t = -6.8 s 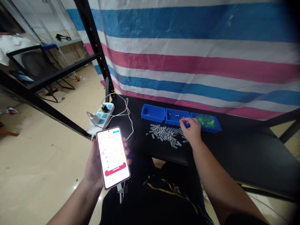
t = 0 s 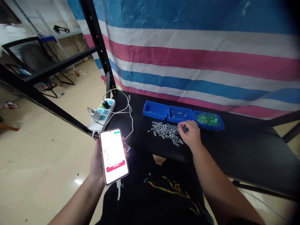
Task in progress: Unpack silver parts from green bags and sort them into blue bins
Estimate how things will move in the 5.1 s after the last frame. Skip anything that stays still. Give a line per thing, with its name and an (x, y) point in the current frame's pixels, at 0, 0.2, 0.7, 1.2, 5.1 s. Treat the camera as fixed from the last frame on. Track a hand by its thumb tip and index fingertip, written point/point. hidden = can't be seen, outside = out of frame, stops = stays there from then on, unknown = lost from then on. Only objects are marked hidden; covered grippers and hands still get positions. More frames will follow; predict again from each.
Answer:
smartphone with lit screen: (114, 156) (115, 156) (120, 154) (124, 153) hidden
left hand: (101, 138)/(122, 134) (103, 138)/(124, 136) (111, 139)/(128, 139) (123, 157)/(125, 138) unknown
right hand: (180, 126)/(179, 127) (180, 126)/(179, 127) (181, 126)/(179, 127) (181, 126)/(180, 127) (175, 114)/(177, 117)

